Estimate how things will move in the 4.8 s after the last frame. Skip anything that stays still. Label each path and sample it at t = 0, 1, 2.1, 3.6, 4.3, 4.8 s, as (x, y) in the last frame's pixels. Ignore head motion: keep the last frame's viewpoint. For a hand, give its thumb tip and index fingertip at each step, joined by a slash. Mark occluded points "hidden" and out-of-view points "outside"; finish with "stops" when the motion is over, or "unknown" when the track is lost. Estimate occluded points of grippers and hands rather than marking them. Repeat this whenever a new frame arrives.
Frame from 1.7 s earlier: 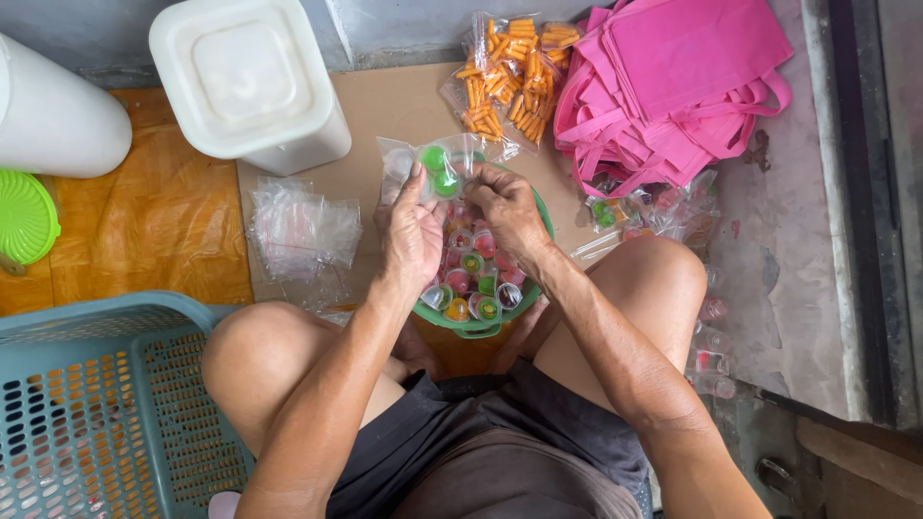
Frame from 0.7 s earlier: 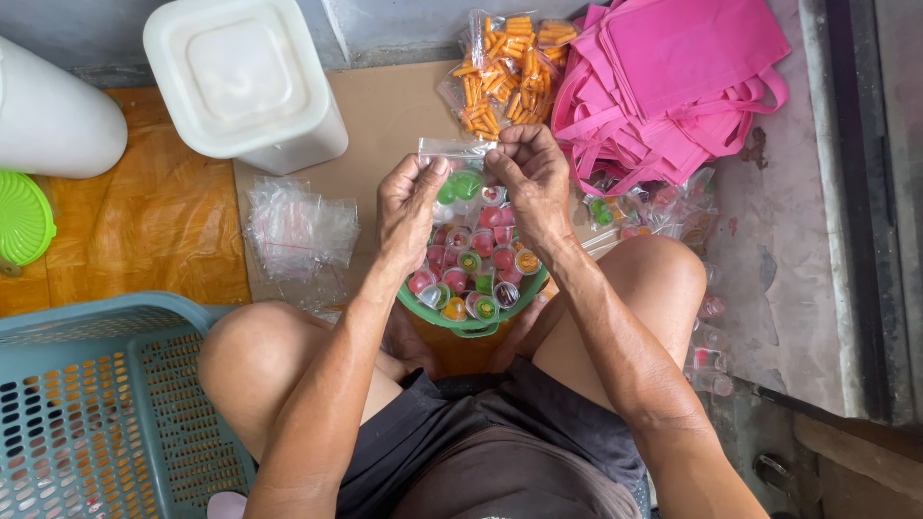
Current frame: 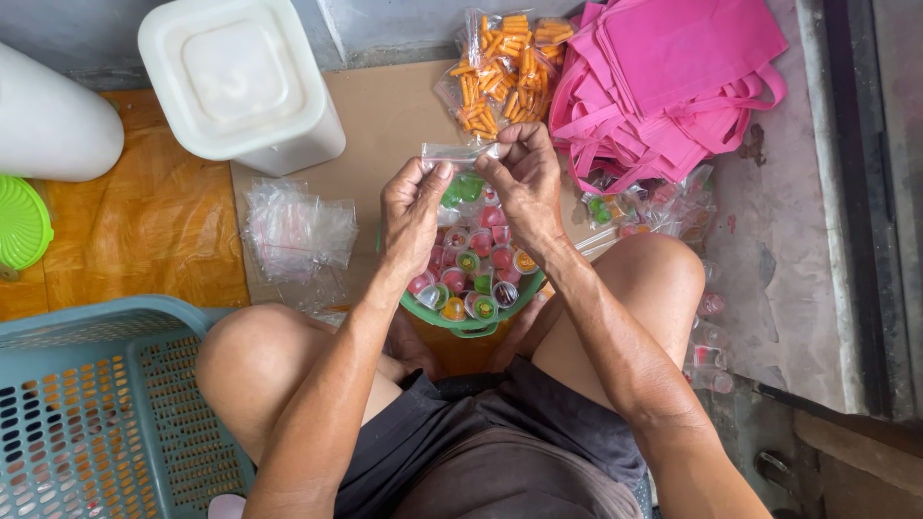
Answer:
clear zip bag with green jelly cups: (460, 182) (462, 183) (477, 186) (470, 184) (606, 153) (594, 234)
left hand: (444, 163)/(459, 172) (454, 167)/(457, 165) (451, 188)/(431, 147) (436, 169)/(435, 149) (453, 146)/(454, 146) (463, 168)/(444, 139)
right hand: (483, 157)/(503, 136) (494, 156)/(515, 137) (498, 161)/(521, 158) (514, 160)/(531, 154) (596, 149)/(603, 142) (581, 222)/(602, 228)

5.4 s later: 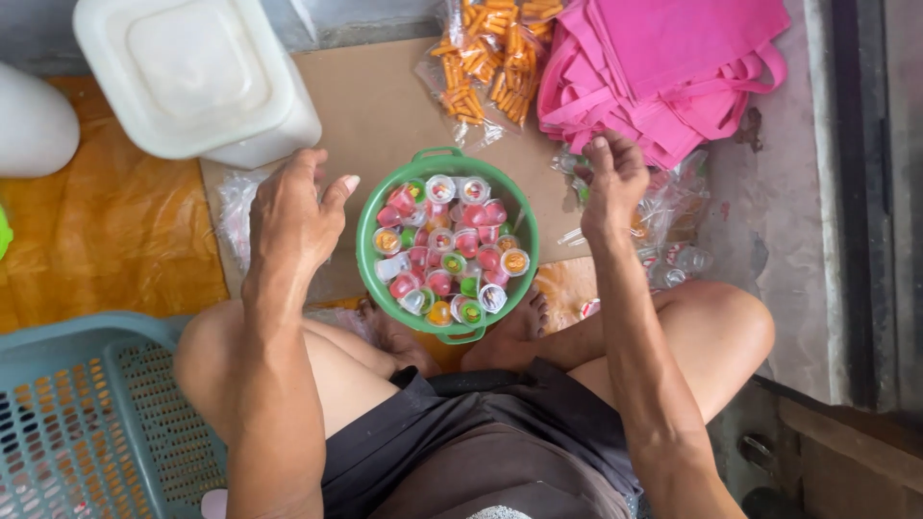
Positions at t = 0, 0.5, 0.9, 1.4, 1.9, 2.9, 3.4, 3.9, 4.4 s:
clear zip bag: hidden hidden hidden (287, 232) (329, 235) (391, 312) (364, 321) (369, 313) (365, 307)
green jelly cup: (469, 310) (469, 310) (469, 310) (469, 310) (469, 310) (469, 310) (469, 310) (445, 316) (431, 313)
green jelly cup: (469, 285) (469, 285) (469, 285) (469, 285) (469, 285) (469, 285) (469, 285) (450, 293) hidden
left hand: (347, 183)/(321, 161) (271, 209)/(268, 204) (304, 249)/(296, 241) (289, 234)/(289, 240) (308, 237)/(319, 229) (444, 328)/(436, 331) (383, 308)/(380, 296) (375, 298)/(387, 309) (400, 305)/(391, 292)
right hand: (600, 139)/(603, 136) (539, 215)/(538, 209) (538, 207)/(536, 204) (496, 189)/(495, 185) (419, 288)/(417, 248) (444, 321)/(452, 288) (469, 306)/(473, 291) (447, 309)/(451, 310) (417, 345)/(398, 348)

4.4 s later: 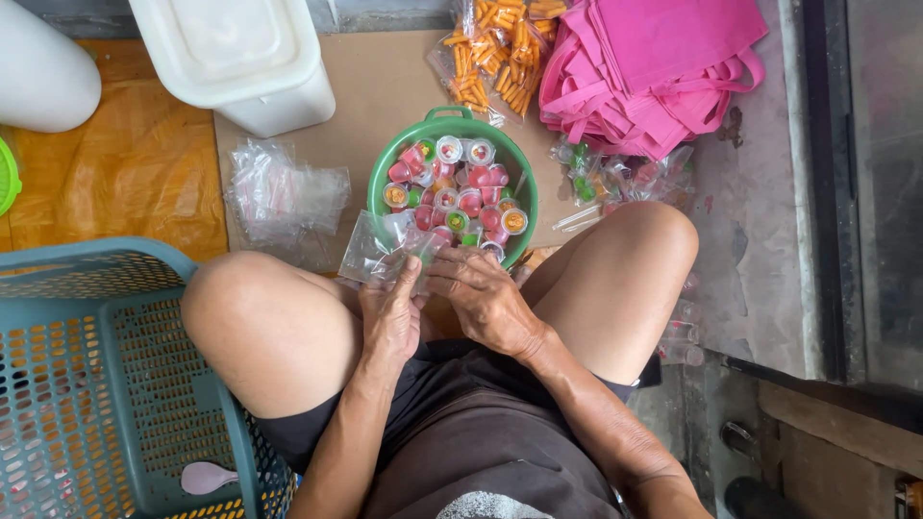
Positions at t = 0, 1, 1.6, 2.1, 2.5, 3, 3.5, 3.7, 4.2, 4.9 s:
clear zip bag: (387, 252) (388, 248) (386, 242) (399, 234) (406, 234) (415, 232) (421, 247) (410, 245) stops
green jelly cup: (451, 259) (426, 249) (406, 240) (403, 233) (406, 229) (395, 211) (394, 232) (380, 230) (375, 238) (378, 238)
green jelly cup: hidden hidden (429, 250) (415, 253) (421, 251) (406, 236) (388, 255) (379, 253) (374, 261) (377, 261)
orange jelly cup: (513, 221) (513, 221) (513, 221) (513, 221) (513, 221) (513, 221) (513, 221) (513, 221) (507, 213) (477, 220)
left hand: (416, 260)/(407, 250) (411, 249)/(401, 238) (426, 253)/(402, 231) (437, 255)/(413, 223) (413, 249)/(388, 213) (424, 253)/(388, 212) (415, 243)/(397, 231) (408, 240)/(382, 232) (407, 240)/(376, 239) (404, 234)/(384, 242)
right hand: (441, 281)/(422, 284) (440, 256)/(432, 244) (441, 259)/(436, 245) (432, 253)/(428, 246) (436, 250)/(433, 257) (447, 258)/(427, 251) (469, 263)/(440, 265) (509, 230)/(510, 197) (515, 227)/(516, 209) (489, 229)/(479, 230)

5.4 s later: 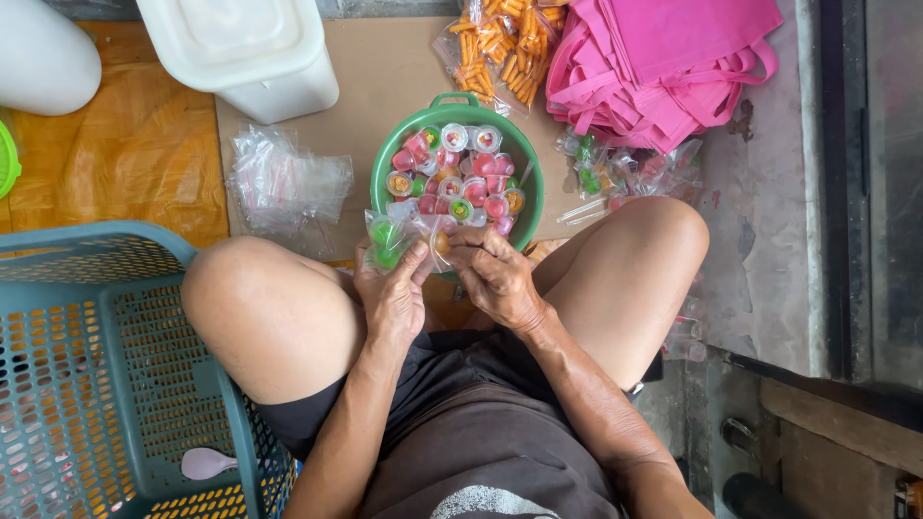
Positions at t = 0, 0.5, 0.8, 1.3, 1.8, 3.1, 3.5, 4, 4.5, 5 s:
clear zip bag: (407, 241) (385, 237) (384, 239) (395, 243) (403, 244) (436, 255) (466, 275) (456, 269) (463, 273) (465, 275)
green jelly cup: (384, 231) (357, 232) (355, 234) (368, 238) (373, 237) (414, 263) (465, 311) (462, 305) (469, 307) (474, 308)
green jelly cup: (385, 255) (368, 256) (366, 258) (377, 263) (382, 260) (432, 276) (480, 306) (480, 292) (485, 295) (486, 300)
orange jelly cup: (444, 242) (402, 236) (399, 238) (408, 245) (402, 245) (440, 250) (465, 286) (457, 283) (465, 286) (471, 288)
orange jelly cup: hidden hidden hidden (460, 243) (422, 252) (456, 261) (480, 282) (470, 272) (478, 277) hidden
left hand: (426, 235)/(389, 230) (417, 240)/(366, 229) (418, 243)/(362, 233) (429, 248)/(376, 237) (440, 252)/(379, 236) (439, 259)/(424, 237) (471, 267)/(473, 261) (447, 250)/(461, 249) (456, 254)/(471, 261) (465, 260)/(478, 261)
right hand: (447, 256)/(443, 259) (437, 259)/(448, 241) (433, 283)/(441, 254) (449, 260)/(476, 237) (441, 261)/(440, 248) (481, 243)/(482, 235) (478, 246)/(489, 216) (486, 237)/(495, 224) (481, 241)/(501, 218) (469, 249)/(491, 225)

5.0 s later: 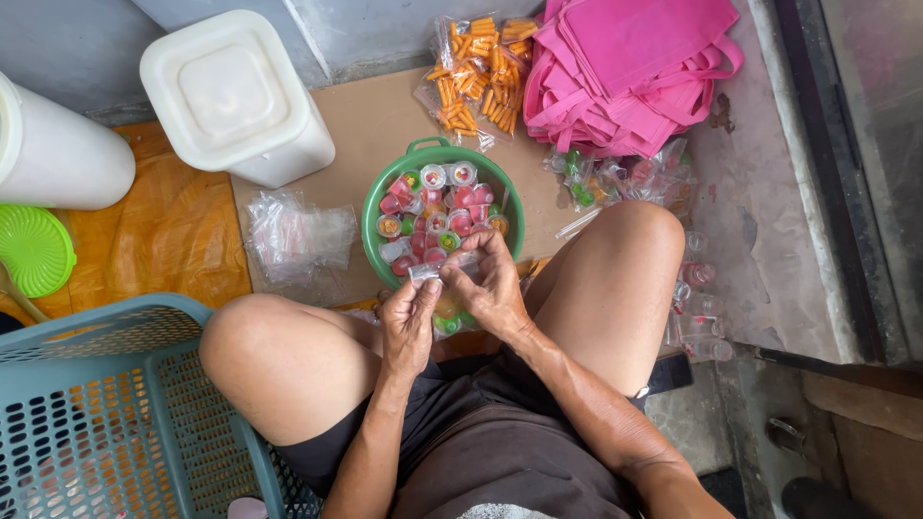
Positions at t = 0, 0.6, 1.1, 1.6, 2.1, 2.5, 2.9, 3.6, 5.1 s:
clear zip bag: (448, 296) (447, 299) (439, 294) (435, 291) (443, 297) (650, 198) (626, 187) (606, 196) (606, 196)
clear zip bag: hidden hidden hidden hidden hidden hidden hidden (300, 230) (439, 250)
green jelly cup: (447, 323) hidden hidden hidden (444, 332) (601, 224) (579, 194) (577, 213) (577, 213)
green jelly cup: (466, 316) hidden hidden hidden (471, 320) (624, 230) hidden hidden hidden
orange jelly cup: (444, 306) (445, 312) (443, 311) (441, 311) (438, 310) (614, 214) hidden hidden hidden
orange jelly cup: hidden hidden hidden hidden (459, 309) (637, 213) hidden hidden hidden
left hand: (438, 281)/(452, 281) (443, 288)/(438, 276) (429, 289)/(428, 288) (404, 290)/(406, 288) (407, 277)/(409, 286) (333, 257)/(337, 255) (244, 242)/(250, 247) (322, 237)/(302, 243) (410, 260)/(412, 206)
right hand: (446, 271)/(463, 246) (459, 270)/(476, 252) (453, 277)/(474, 264) (458, 273)/(482, 267) (467, 281)/(455, 254) (713, 183)/(694, 187) (661, 194)/(653, 194) (661, 187)/(658, 190) (438, 258)/(430, 236)

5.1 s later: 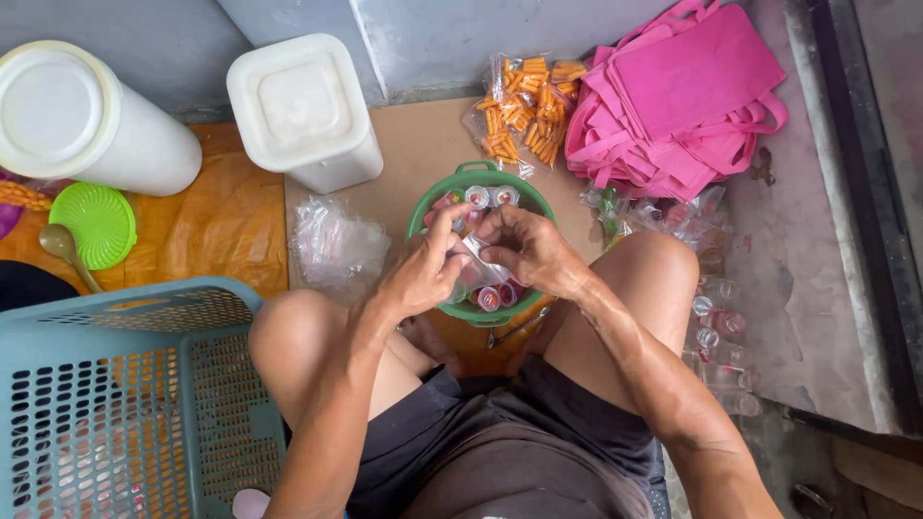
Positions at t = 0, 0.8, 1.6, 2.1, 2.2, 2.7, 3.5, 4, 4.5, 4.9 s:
clear zip bag: (480, 255) (484, 227) (454, 210) (423, 203) (420, 200) (426, 213) (452, 205) (403, 201) (404, 203) (440, 210)
green jelly cup: hidden hidden hidden hidden hidden (471, 211) (473, 194) (404, 183) (406, 186) (453, 194)
green jelly cup: (457, 293) (457, 293) (457, 293) (457, 293) (457, 293) (457, 293) (457, 293) (459, 284) (461, 280) (484, 214)
left hand: (459, 257)/(469, 207) (487, 231)/(470, 208) (454, 198)/(453, 185) (438, 194)/(424, 189) (437, 196)/(424, 193) (458, 210)/(447, 204) (486, 213)/(465, 177) (411, 183)/(404, 180) (413, 185)/(407, 180) (474, 200)/(453, 183)
right hand: (486, 258)/(481, 237) (477, 219)/(496, 207) (479, 210)/(484, 199) (489, 259)/(489, 252) (486, 259)/(489, 251) (474, 221)/(473, 229) (478, 213)/(491, 214) (452, 287)/(448, 274) (462, 270)/(459, 269) (497, 208)/(495, 212)

